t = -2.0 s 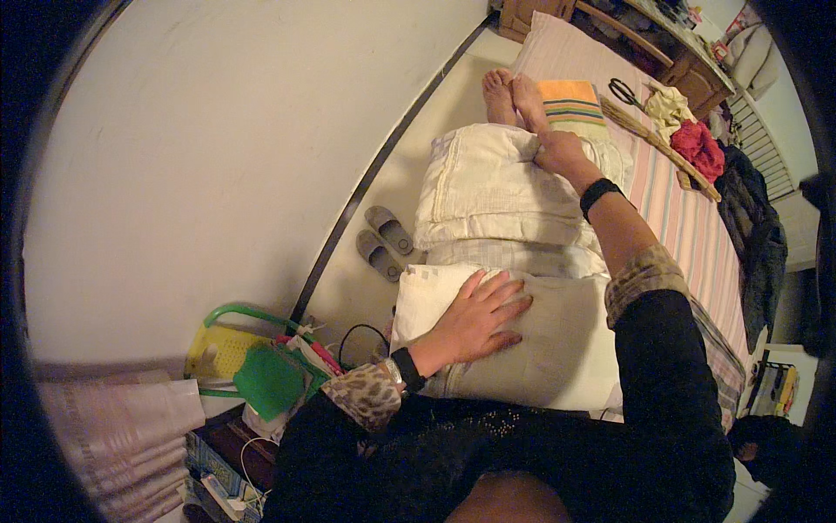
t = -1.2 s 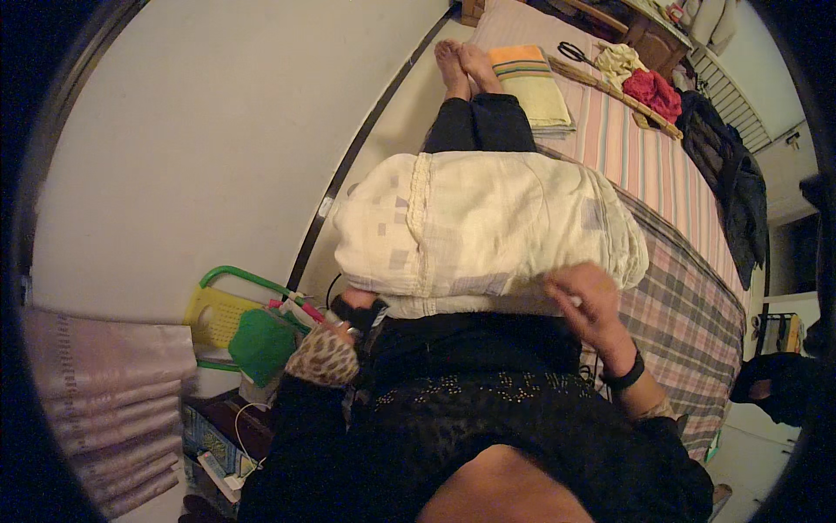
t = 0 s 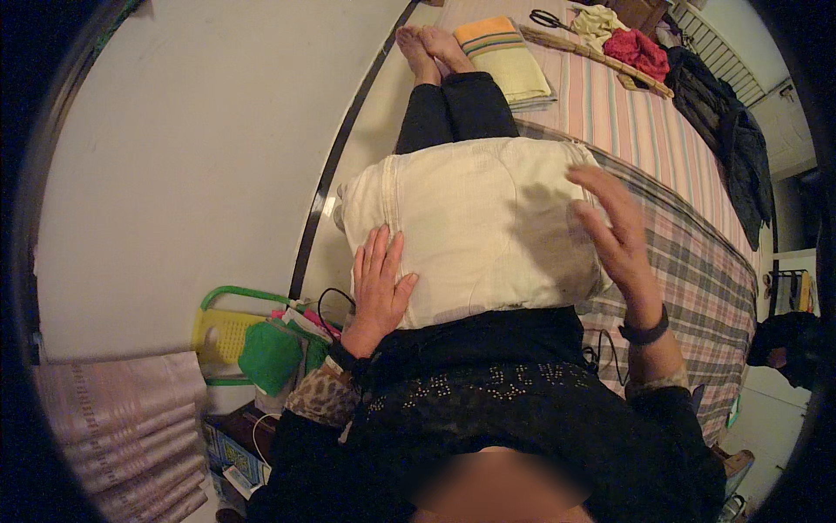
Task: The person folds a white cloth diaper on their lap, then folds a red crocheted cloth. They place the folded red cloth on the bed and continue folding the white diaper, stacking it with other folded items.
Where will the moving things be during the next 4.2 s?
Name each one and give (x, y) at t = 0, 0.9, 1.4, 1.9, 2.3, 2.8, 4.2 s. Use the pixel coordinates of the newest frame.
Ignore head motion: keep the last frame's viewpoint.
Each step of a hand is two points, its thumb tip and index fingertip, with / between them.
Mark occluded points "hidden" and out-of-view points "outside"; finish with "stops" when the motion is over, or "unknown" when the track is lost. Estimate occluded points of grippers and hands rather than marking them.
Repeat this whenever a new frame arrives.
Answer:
white patterned cloth diaper: (473, 229) (479, 227) (476, 229) (471, 229) (470, 229) (472, 228) (474, 290)
left hand: (414, 275)/(399, 235) (420, 202)/(403, 162) (404, 213)/(391, 182) (387, 286)/(362, 260) (381, 287)/(378, 277) (373, 299)/(365, 283) (239, 286)/(257, 264)
right hand: (575, 212)/(573, 185) (556, 204)/(569, 177) (574, 201)/(579, 183) (587, 237)/(597, 217) (595, 242)/(583, 238) (607, 266)/(592, 254) (733, 269)/(725, 227)

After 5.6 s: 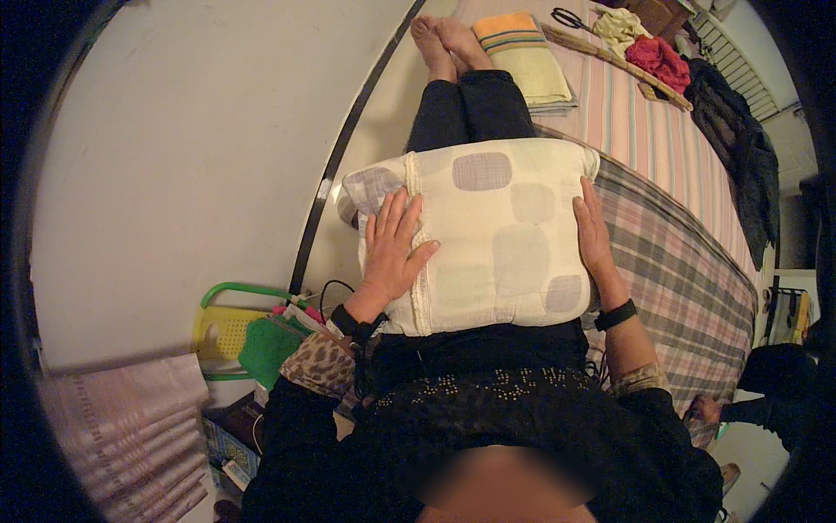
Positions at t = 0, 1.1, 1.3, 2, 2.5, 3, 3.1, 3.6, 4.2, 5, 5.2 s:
white patterned cloth diaper: (481, 238) (480, 238) (481, 237) (479, 237) (481, 236) (481, 237) (481, 237) (483, 232) (544, 201) (499, 237) (494, 234)
left hand: (434, 244)/(417, 198) (434, 227)/(416, 182) (424, 237)/(409, 195) (406, 231)/(388, 185) (415, 226)/(396, 186) (386, 243)/(377, 224) (386, 245)/(390, 237) (379, 249)/(395, 248) (427, 178)/(422, 152) (393, 228)/(373, 176) (437, 244)/(424, 193)
right hand: (577, 201)/(582, 180) (550, 173)/(555, 150) (557, 190)/(564, 163) (568, 216)/(578, 181) (573, 205)/(580, 177) (592, 206)/(590, 205) (586, 208)/(569, 212) (580, 214)/(560, 211) (667, 237)/(657, 221) (619, 229)/(622, 218) (607, 223)/(622, 192)

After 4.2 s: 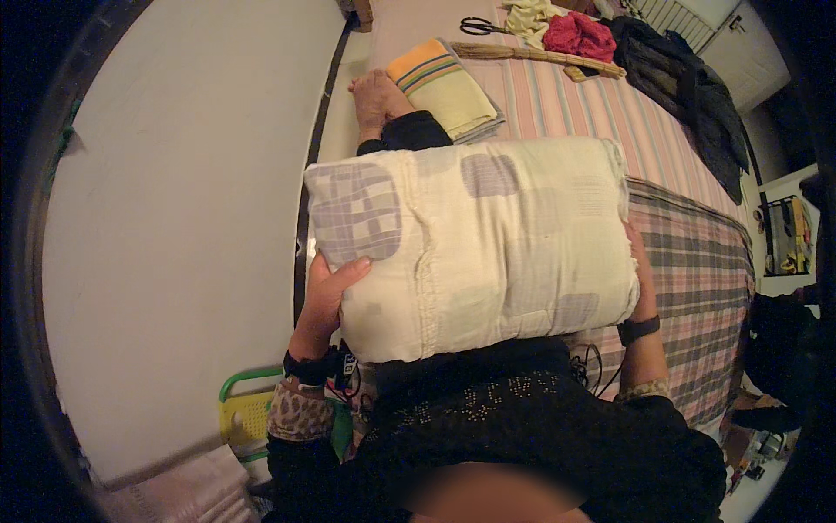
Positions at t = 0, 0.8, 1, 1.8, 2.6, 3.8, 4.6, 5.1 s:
white patterned cloth diaper: (477, 245) (449, 285) (442, 285) (454, 279) (470, 274) (452, 280) stops
left hand: (360, 262)/(355, 232) (351, 306)/(320, 266) (396, 306)/(371, 265) (377, 304)/(357, 271) (381, 314)/(362, 281) (414, 319)/(394, 284) (365, 285)/(362, 273) (363, 284)/(376, 278)
right hand: (618, 232)/(606, 216) (570, 234)/(574, 219) (551, 238)/(559, 203) (508, 248)/(519, 214) (484, 286)/(489, 246) (493, 287)/(496, 245) (547, 209)/(542, 204) (550, 225)/(535, 228)

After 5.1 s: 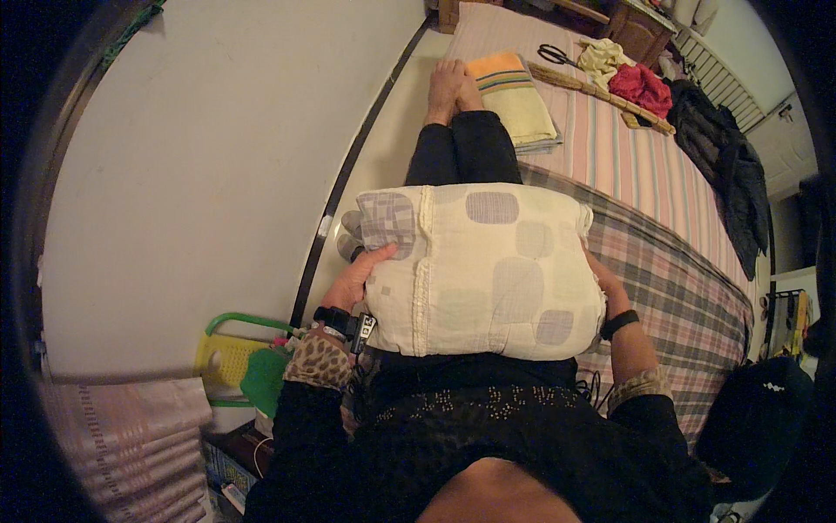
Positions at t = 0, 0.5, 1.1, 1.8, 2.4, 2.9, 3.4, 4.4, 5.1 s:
white patterned cloth diaper: (481, 271) (492, 210) (486, 252) (484, 251) (485, 249) (486, 242) (488, 246) (475, 251) (471, 250)
left hand: (392, 247)/(403, 248) (376, 225)/(364, 186) (336, 284)/(334, 265) (421, 286)/(414, 250) (437, 284)/(426, 246) (403, 247)/(405, 215) (415, 245)/(414, 217) (423, 232)/(409, 201) (411, 267)/(400, 230)
right hand: (580, 241)/(562, 244) (641, 219)/(626, 196) (632, 263)/(616, 254) (608, 258)/(607, 254) (602, 267)/(595, 271) (546, 220)/(558, 195) (535, 228)/(546, 212) (518, 199)/(523, 180) (563, 233)/(569, 214)

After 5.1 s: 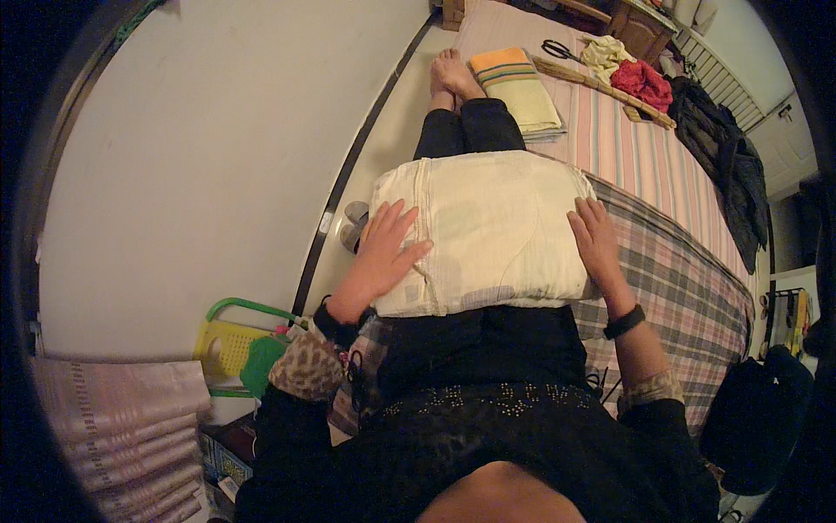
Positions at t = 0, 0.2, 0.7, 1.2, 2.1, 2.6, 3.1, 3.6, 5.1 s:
white patterned cloth diaper: (483, 233) (489, 234) (483, 235) (489, 231) (495, 232) (490, 235) (489, 233) (486, 232) (474, 248)
left hand: (424, 247)/(413, 210) (445, 290)/(433, 246) (429, 297)/(416, 263) (452, 289)/(439, 254) (430, 269)/(424, 238) (402, 271)/(393, 259) (402, 272)/(397, 257) (403, 268)/(405, 252) (362, 263)/(336, 220)
right hand: (573, 219)/(579, 202) (559, 248)/(564, 222) (577, 259)/(582, 233) (563, 264)/(563, 234) (547, 287)/(558, 249) (570, 306)/(577, 266) (568, 297)/(587, 254) (575, 278)/(585, 249) (576, 319)/(576, 292)

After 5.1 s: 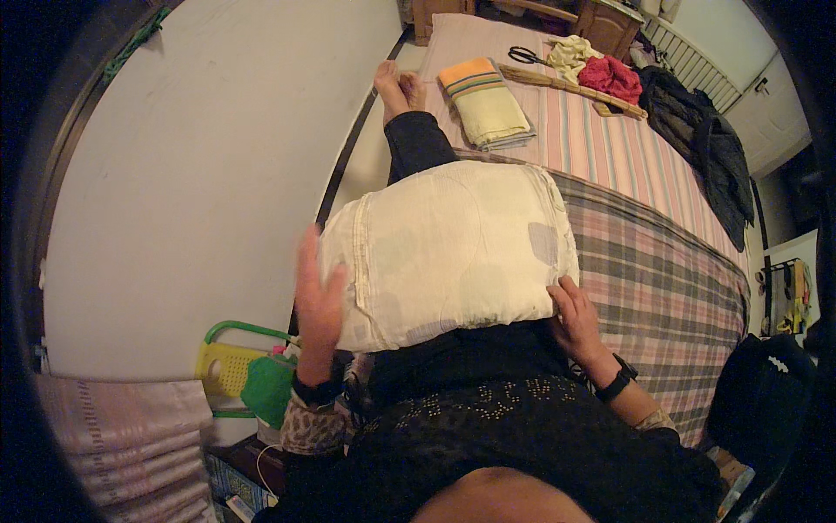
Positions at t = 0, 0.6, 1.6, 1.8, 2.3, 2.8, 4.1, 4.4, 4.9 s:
white patterned cloth diaper: (448, 255) (453, 249) (460, 249) (460, 250) (458, 250) (467, 251) (463, 249) (491, 190) (574, 238)
left hand: (342, 277)/(315, 238) (410, 281)/(391, 245) (444, 320)/(426, 266) (444, 333)/(426, 272) (424, 337)/(427, 285) (401, 331)/(402, 289) (380, 330)/(368, 300) (351, 257)/(341, 228) (476, 222)/(493, 210)
right hand: (556, 314)/(551, 287) (501, 242)/(499, 209) (537, 320)/(537, 288) (537, 318)/(534, 294) (578, 286)/(575, 282) (584, 272)/(584, 257) (572, 257)/(557, 249) (625, 165)/(604, 150) (603, 333)/(604, 324)

